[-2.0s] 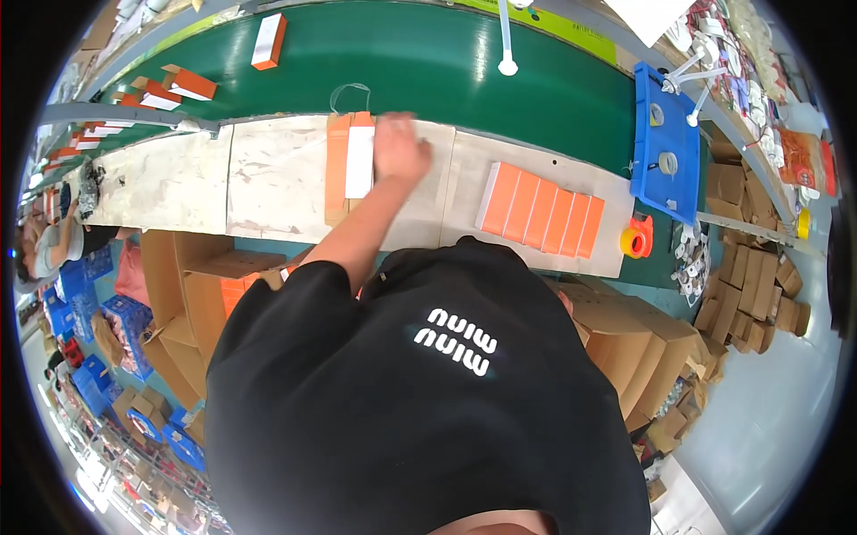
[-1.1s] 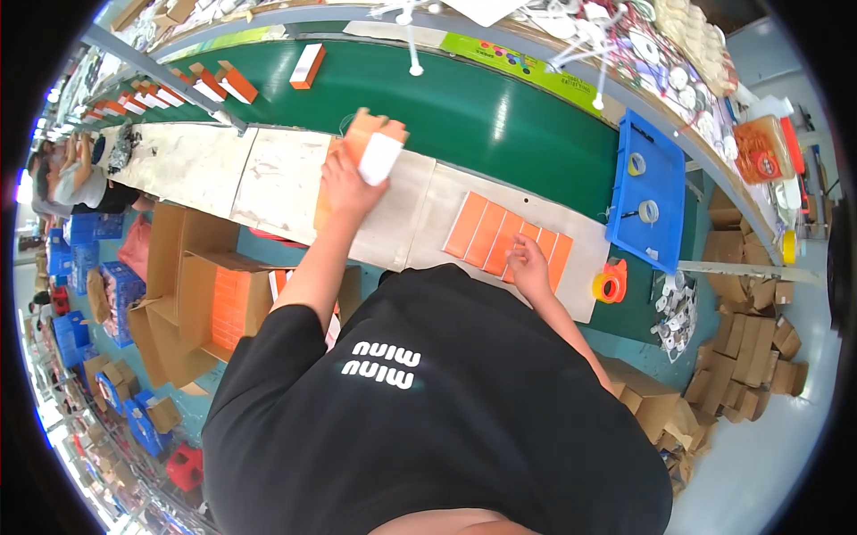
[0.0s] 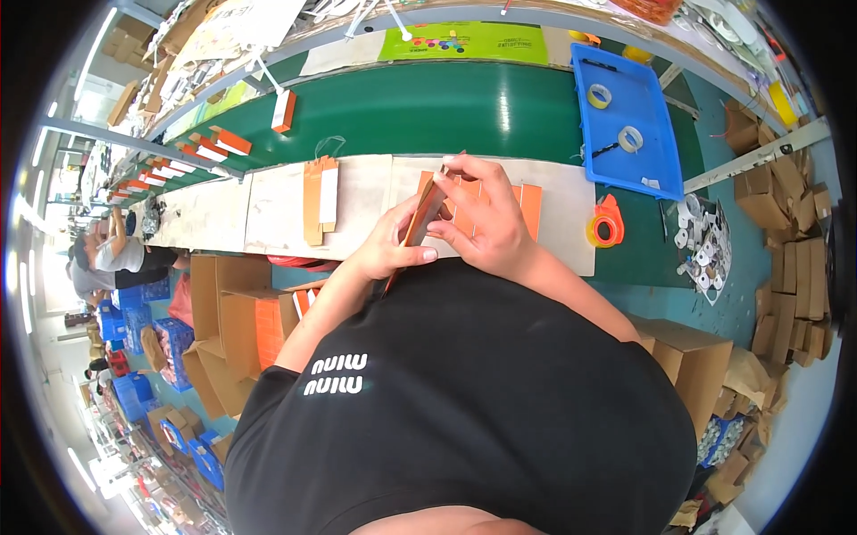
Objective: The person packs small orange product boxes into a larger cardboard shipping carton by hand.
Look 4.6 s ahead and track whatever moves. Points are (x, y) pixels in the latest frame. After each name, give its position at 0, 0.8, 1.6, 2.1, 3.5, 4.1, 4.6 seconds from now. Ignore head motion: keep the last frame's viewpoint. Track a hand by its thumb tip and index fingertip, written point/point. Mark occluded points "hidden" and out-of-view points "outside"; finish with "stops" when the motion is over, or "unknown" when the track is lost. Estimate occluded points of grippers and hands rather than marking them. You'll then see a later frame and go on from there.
orange and white folding box: (419, 221) (448, 227) (445, 207) (447, 224) (432, 236) (434, 244) (389, 264)
left hand: (434, 259)/(450, 198) (461, 270)/(438, 192) (447, 233)/(443, 208) (441, 228)/(449, 201) (462, 246)/(461, 220) (461, 251)/(454, 226) (436, 262)/(424, 231)
right hand: (433, 227)/(442, 183) (479, 239)/(483, 240) (460, 227)/(472, 167) (472, 219)/(459, 202) (458, 232)/(448, 217) (461, 237)/(445, 212) (427, 244)/(425, 245)

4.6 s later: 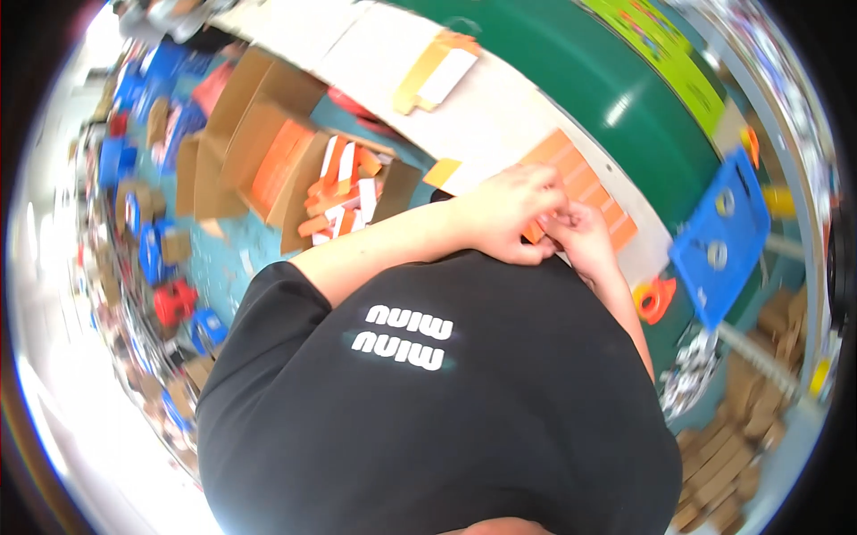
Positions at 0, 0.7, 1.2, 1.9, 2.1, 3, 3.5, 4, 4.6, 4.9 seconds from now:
orange and white folding box: (493, 205) (322, 245) hidden hidden hidden hidden hidden hidden hidden hidden
orange and white folding box: (439, 72) (439, 72) (439, 72) (439, 65) (483, 62) (532, 125) (542, 114) (561, 107) (566, 123) (561, 118)
left hand: (546, 244)/(561, 211) (353, 223)/(342, 208) (373, 117)/(366, 110) (458, 90)/(428, 51) (482, 96)/(469, 35) (495, 164)/(536, 77) (524, 163)/(570, 123) (542, 154)/(562, 93) (545, 180)/(579, 108) (546, 139)/(557, 102)
right hand: (540, 213)/(534, 210) (555, 199)/(559, 193) (547, 194)/(552, 185) (545, 231)/(555, 223) (565, 171)/(565, 164) (594, 140)/(585, 135) (597, 126)/(607, 106) (563, 140)/(598, 146) (566, 170)/(600, 174) (564, 136)/(610, 97)

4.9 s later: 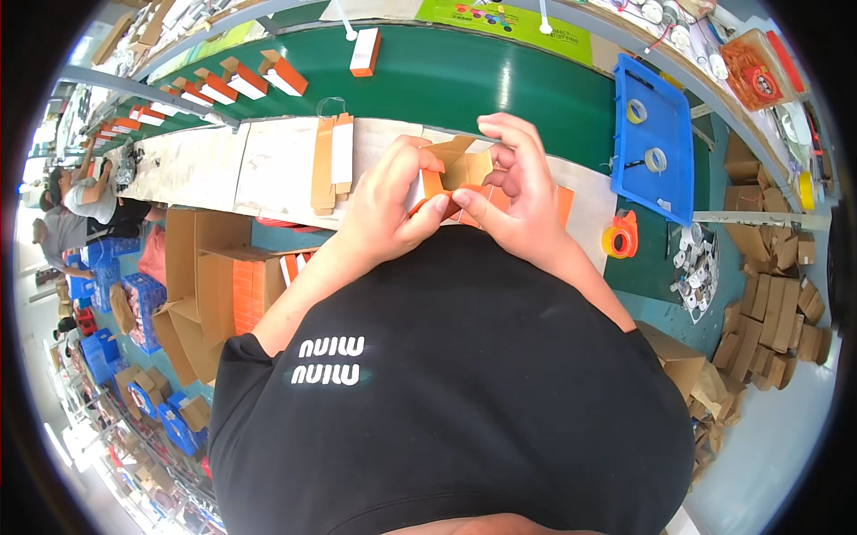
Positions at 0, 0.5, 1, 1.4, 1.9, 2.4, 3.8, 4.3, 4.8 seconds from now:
orange and white folding box: (449, 177) (398, 171) (346, 174) (321, 175) (323, 194) (402, 245) hidden hidden hidden
closed orange and white box: (364, 52) (364, 52) (364, 52) (364, 52) (364, 52) (364, 52) (364, 52) (364, 52) (414, 54)
left hand: (447, 200)/(439, 165) (391, 175)/(400, 148) (354, 180)/(359, 153) (345, 193)/(346, 163) (360, 210)/(357, 183) (434, 259)/(434, 228) (353, 156)/(321, 135) (365, 137)/(346, 111) (425, 71)/(398, 53)
right hand: (458, 194)/(478, 133) (442, 157)/(423, 135) (370, 170)/(372, 145) (360, 180)/(365, 152) (362, 193)/(365, 181) (433, 242)/(424, 229) (536, 317)/(544, 314) (511, 326)/(517, 323) (482, 353)/(485, 354)

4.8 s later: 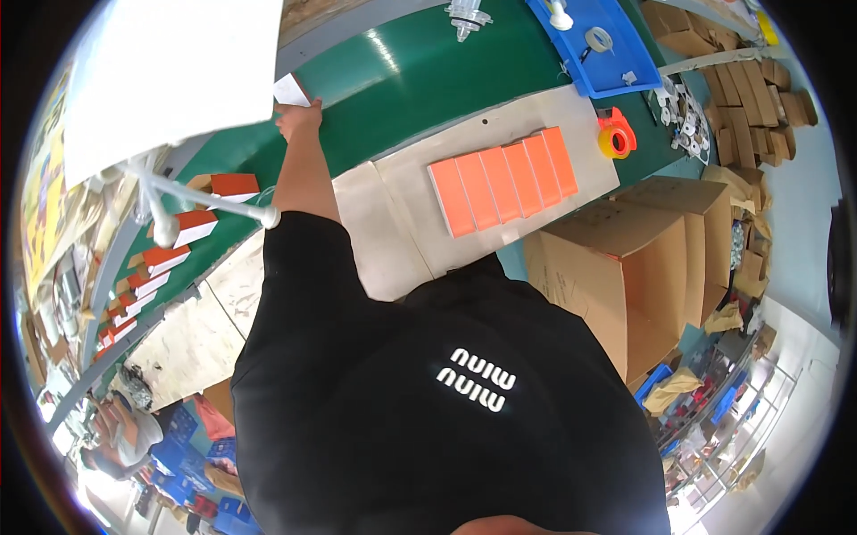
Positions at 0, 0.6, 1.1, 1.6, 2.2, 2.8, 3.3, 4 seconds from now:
closed orange and white box: (291, 94) (478, 210) (499, 255) (487, 262) (458, 276) (404, 199) (409, 202) (446, 237)
row of orange boxes: (503, 182) (503, 182) (503, 182) (503, 182) (503, 182) (503, 182) (503, 182) (539, 202)
left hand: (316, 103)/(275, 106) (464, 266)/(456, 210) (478, 297)/(466, 248) (485, 305)/(454, 256) (475, 307)/(458, 300) (409, 211)/(401, 222) (426, 193)/(399, 197) (458, 220)/(448, 229)
right hand: (563, 317)/(562, 313) (585, 227)/(570, 204) (554, 245)/(529, 207) (525, 278)/(494, 249) (529, 242)/(509, 232) (559, 226)/(558, 223) (559, 155)/(573, 140) (563, 185)/(566, 178)

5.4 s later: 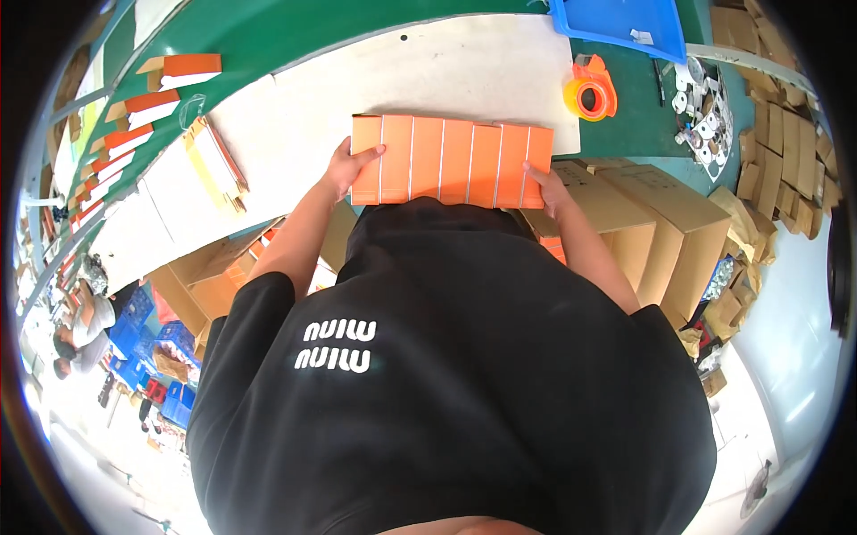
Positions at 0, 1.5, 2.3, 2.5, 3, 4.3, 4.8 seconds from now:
closed orange and white box: (366, 159) (543, 222) (503, 182) (500, 186) (508, 191) (507, 189) (504, 184)
row of orange boxes: (463, 163) (555, 282) (516, 235) (513, 237) (516, 240) (516, 241) (529, 238)
left hand: (383, 147)/(370, 138) (532, 213)/(522, 210) (492, 179)/(477, 166) (493, 176)/(473, 159) (498, 166)/(489, 155) (475, 201)/(474, 185) (490, 182)/(487, 163)
right hand: (524, 162)/(521, 159) (545, 290)/(531, 282) (506, 252)/(492, 247) (501, 253)/(490, 248) (498, 248)/(494, 255) (476, 237)/(477, 236) (506, 242)/(511, 252)

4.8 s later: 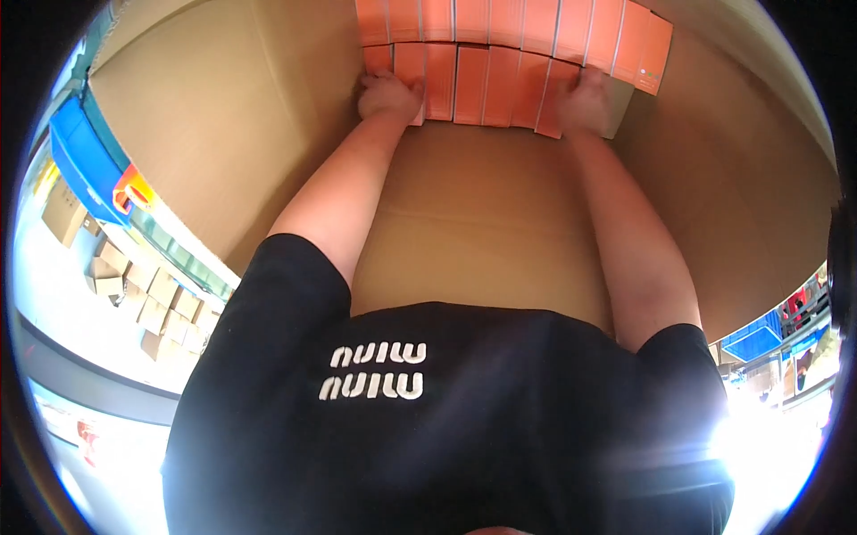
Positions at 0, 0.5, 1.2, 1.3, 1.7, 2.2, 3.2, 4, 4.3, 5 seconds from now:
closed orange and white box: (410, 80) (405, 79) (433, 78) (434, 76) (403, 82) hidden hidden hidden hidden hidden
row of orange boxes: (501, 87) (504, 85) (529, 89) (529, 90) (532, 94) (444, 242) hidden hidden hidden hidden
orange and white box with product: hidden hidden hidden hidden hidden (213, 340) (213, 340) (252, 342) (254, 339) (264, 348)
left hand: (422, 86)/(392, 82) (431, 103)/(396, 93) (432, 89)/(411, 89) (444, 87)/(423, 81) (485, 127)/(478, 121) (392, 337)/(399, 332) (217, 333)/(215, 334) (266, 329)/(243, 324) (268, 340)/(235, 339) (275, 331)/(261, 330)
right hand: (558, 81)/(588, 76) (552, 97)/(610, 95) (542, 95)/(587, 99) (545, 96)/(590, 98) (556, 86)/(599, 91) (642, 106)/(633, 105) (197, 299)/(169, 289) (245, 319)/(245, 295) (269, 315)/(261, 293) (276, 326)/(254, 324)

